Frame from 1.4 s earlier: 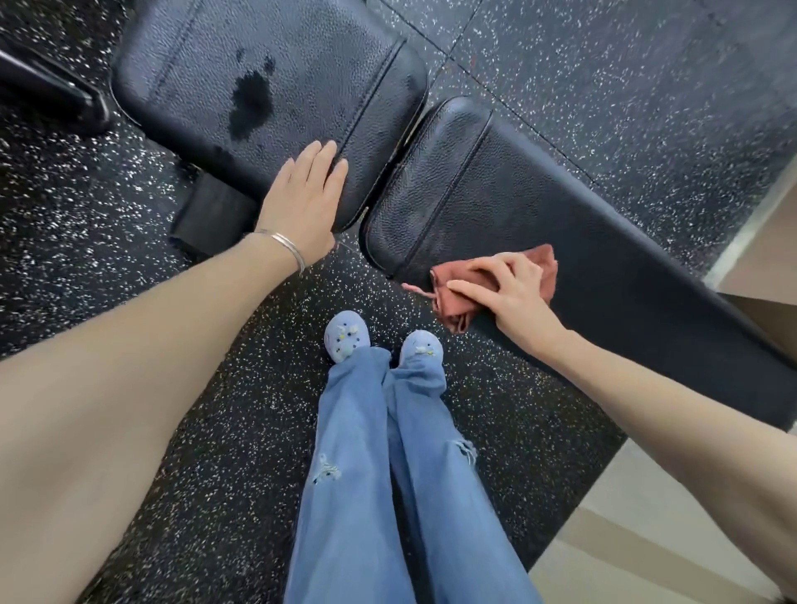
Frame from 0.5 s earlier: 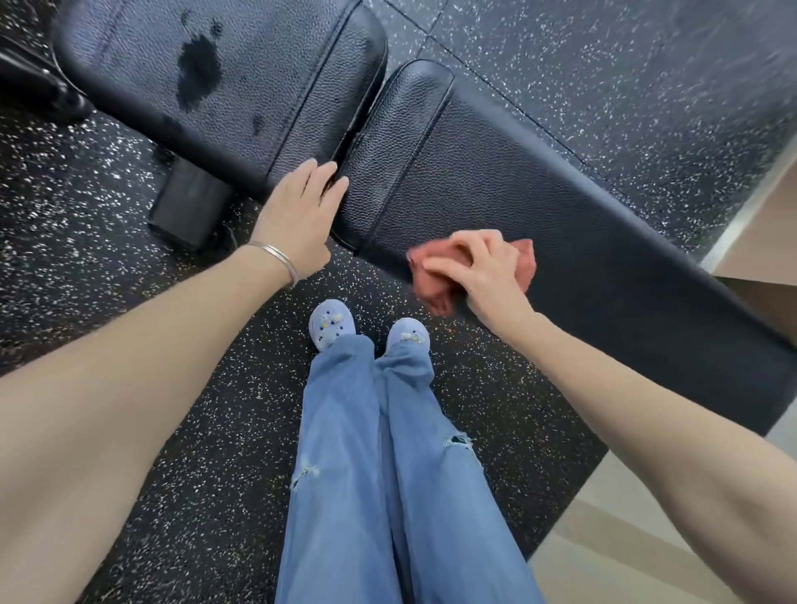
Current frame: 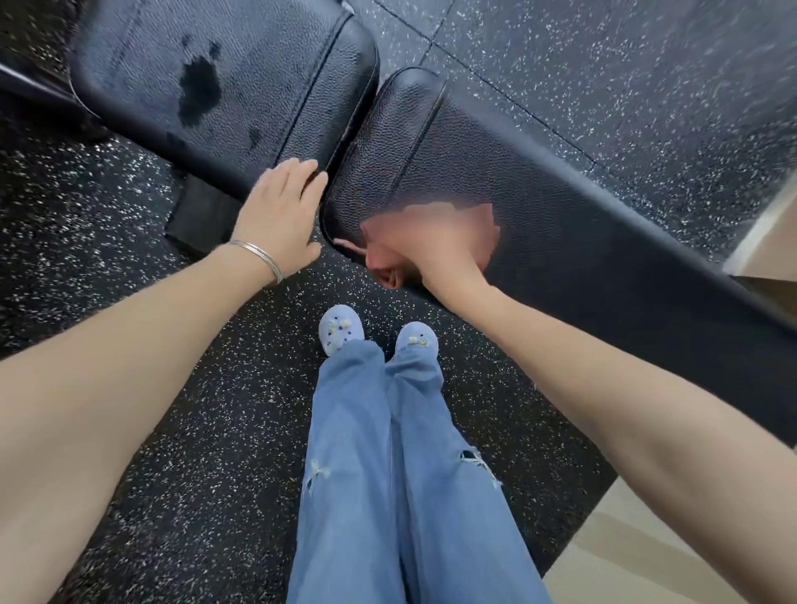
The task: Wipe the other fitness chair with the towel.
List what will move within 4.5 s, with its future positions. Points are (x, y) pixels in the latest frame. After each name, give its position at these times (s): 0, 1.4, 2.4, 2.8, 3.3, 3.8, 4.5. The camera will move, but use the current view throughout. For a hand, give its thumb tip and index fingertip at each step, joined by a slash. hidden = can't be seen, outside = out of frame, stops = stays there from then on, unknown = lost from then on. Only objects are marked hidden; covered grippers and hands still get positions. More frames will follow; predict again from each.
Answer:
reddish-brown towel: (430, 242) (505, 313) (326, 54) (256, 122) (244, 17) outside outside
left hand: (317, 245)/(319, 170) (366, 234)/(377, 177) (172, 141)/(170, 66) (148, 123)/(129, 39) (123, 117)/(112, 40) (118, 103)/(104, 22) (94, 95)/(82, 26)
right hand: (412, 248)/(388, 238) (484, 322)/(465, 312) (335, 64)/(300, 11) (262, 131)/(237, 92) (260, 42)/outside outside outside

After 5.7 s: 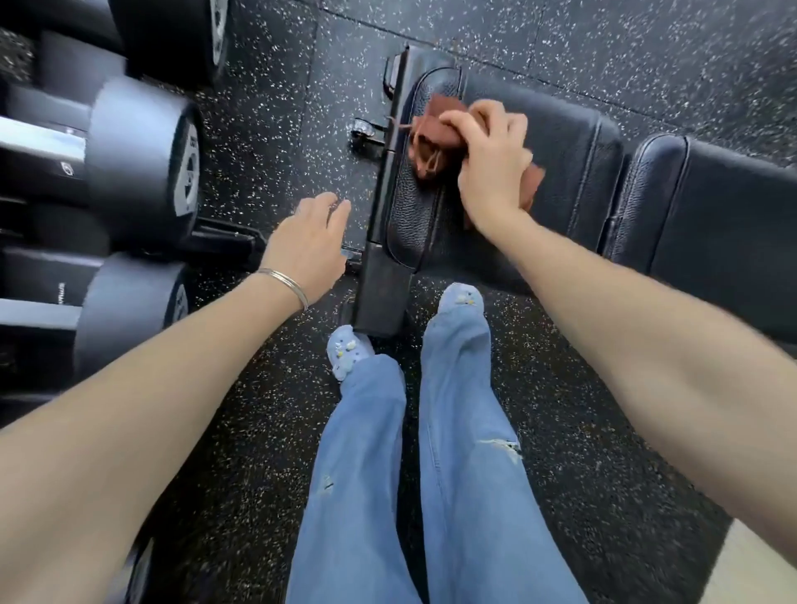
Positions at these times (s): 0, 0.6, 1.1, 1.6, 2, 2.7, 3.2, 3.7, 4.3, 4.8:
reddish-brown towel: (468, 154) (492, 172) (483, 185) (465, 240) (548, 264) (566, 268) (612, 120) (605, 135) (500, 79) (605, 173)
left hand: (344, 249)/(342, 192) (406, 264)/(401, 173) (386, 208)/(397, 160) (469, 149)/(477, 73) (468, 151)/(475, 73) (478, 156)/(475, 71) (476, 157)/(474, 71) (473, 161)/(469, 76) (456, 165)/(426, 73) (457, 165)/(431, 72)
right hand: (475, 162)/(444, 123) (501, 182)/(467, 146) (490, 195)/(461, 159) (468, 238)/(437, 226) (545, 267)/(517, 264) (560, 277)/(537, 278) (632, 126)/(609, 79) (619, 143)/(595, 101) (495, 72)/(454, 57) (612, 190)/(579, 158)

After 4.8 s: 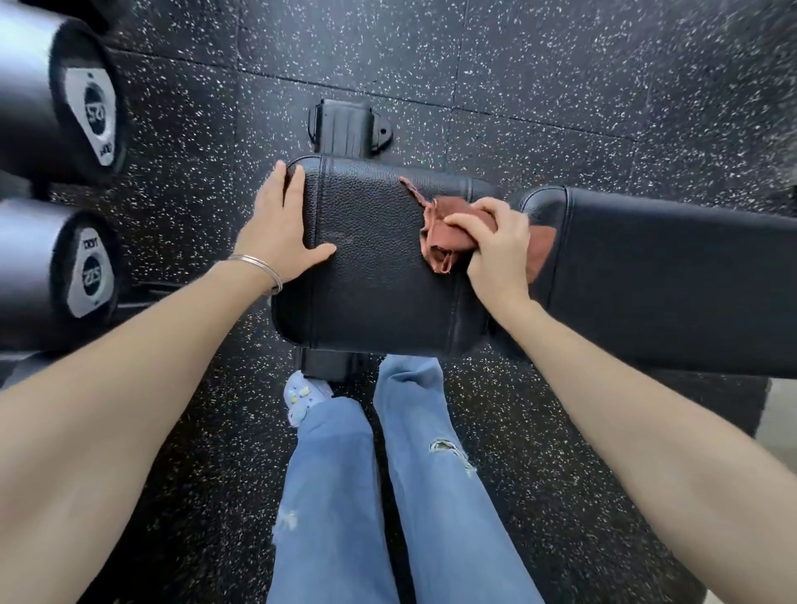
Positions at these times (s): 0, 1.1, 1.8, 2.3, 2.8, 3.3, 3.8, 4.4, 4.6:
reddish-brown towel: (479, 239) (367, 206) (495, 280) (475, 276) (497, 323) (544, 287) (549, 220) (639, 362) outside
left hand: (334, 245)/(292, 164) (295, 272)/(279, 188) (340, 254)/(330, 182) (399, 266)/(410, 193) (400, 282)/(419, 210) (458, 267)/(478, 201) (461, 267)/(483, 202) (511, 351)/(544, 255) (560, 493)/(614, 315)
right hand: (488, 255)/(453, 226) (378, 212)/(334, 171) (511, 290)/(484, 251) (474, 260)/(473, 239) (485, 310)/(476, 289) (564, 292)/(550, 251) (565, 217)/(567, 182) (630, 362)/(637, 302) (793, 487)/outside

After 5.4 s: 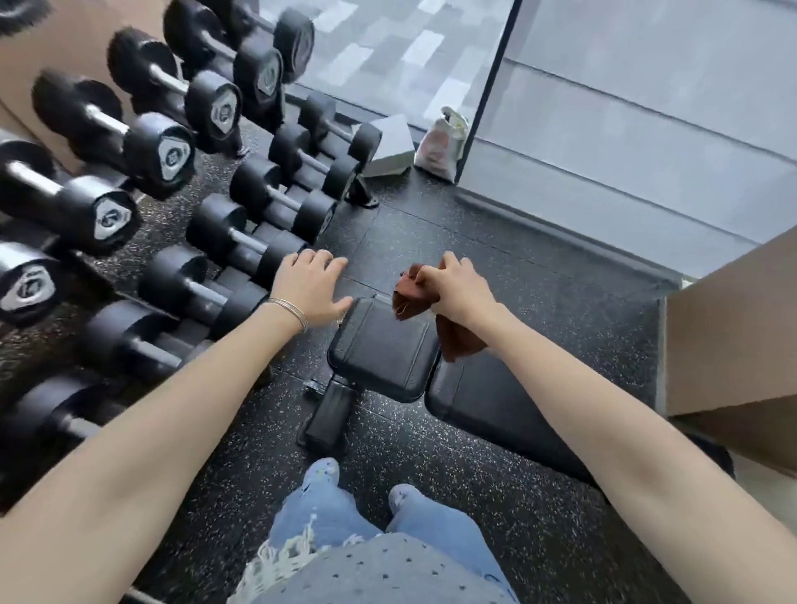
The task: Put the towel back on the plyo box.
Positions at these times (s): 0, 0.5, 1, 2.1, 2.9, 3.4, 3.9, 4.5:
reddish-brown towel: (438, 311) (401, 341) (260, 466) outside outside hidden hidden hidden
left hand: (352, 295)/(342, 255) (298, 393)/(264, 358) (150, 583)/(86, 561) outside unknown
right hand: (433, 303)/(420, 277) (389, 338)/(354, 318) (238, 467)/(185, 469) outside unknown

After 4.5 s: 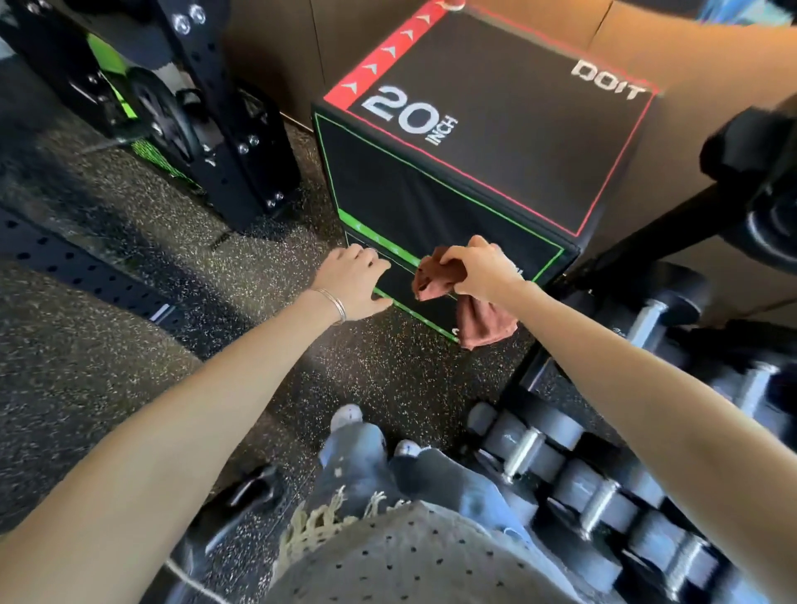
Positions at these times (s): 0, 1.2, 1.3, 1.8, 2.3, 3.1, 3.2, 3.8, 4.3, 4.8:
reddish-brown towel: (463, 296) (497, 120) (496, 123) (505, 129) (501, 130) (487, 125) (485, 133) (486, 130) (493, 134) (496, 136)
left hand: (392, 294)/(387, 256) (442, 118)/(446, 96) (448, 118)/(451, 95) (473, 125)/(495, 106) (492, 96)/(495, 98) (442, 134)/(449, 131) (435, 144)/(441, 143) (445, 128)/(452, 129) (483, 100)/(494, 89) (464, 143)/(491, 122)
right hand: (455, 283)/(439, 258) (502, 110)/(491, 92) (504, 116)/(493, 95) (507, 144)/(526, 128) (528, 124)/(535, 126) (493, 162)/(491, 152) (485, 171)/(482, 162) (500, 161)/(496, 151) (530, 131)/(537, 123) (492, 166)/(510, 146)

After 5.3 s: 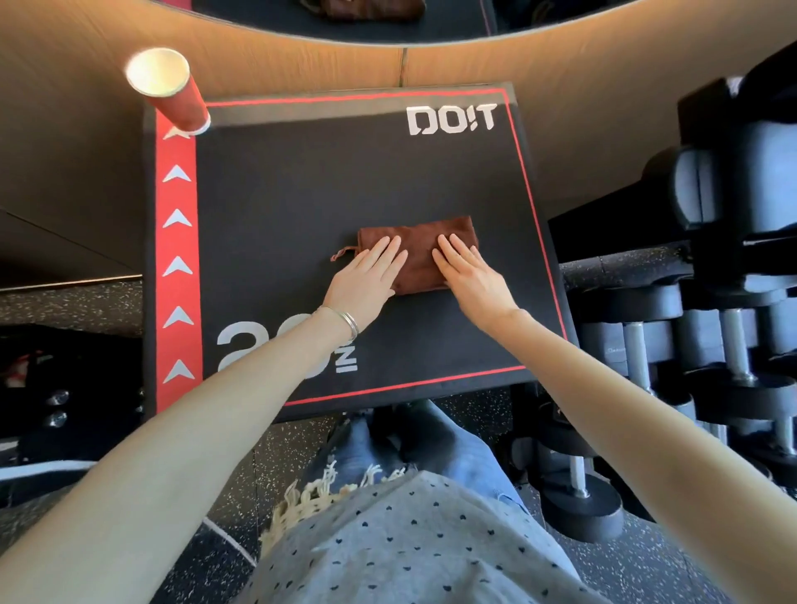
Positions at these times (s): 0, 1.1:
reddish-brown towel: (417, 254) (461, 108)
left hand: (392, 284)/(400, 243) (439, 132)/(449, 96)
right hand: (456, 277)/(439, 241) (498, 125)/(480, 98)

